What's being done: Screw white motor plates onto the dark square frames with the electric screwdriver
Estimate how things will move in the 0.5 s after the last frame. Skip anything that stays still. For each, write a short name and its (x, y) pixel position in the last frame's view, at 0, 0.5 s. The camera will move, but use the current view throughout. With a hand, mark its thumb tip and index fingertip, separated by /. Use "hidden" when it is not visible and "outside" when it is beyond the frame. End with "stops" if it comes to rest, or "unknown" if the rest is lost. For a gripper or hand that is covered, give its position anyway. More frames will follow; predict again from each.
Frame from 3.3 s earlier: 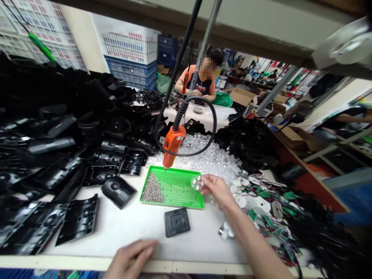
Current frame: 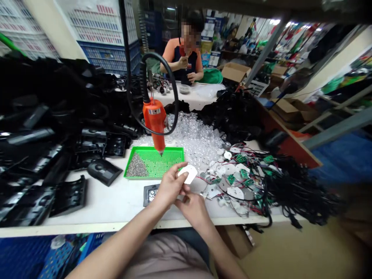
white motor plate with wires and cord: (188, 174) (181, 194)
left hand: (189, 173)/(186, 164) (178, 193)/(180, 185)
right hand: (175, 199)/(177, 196) (180, 240)/(169, 231)

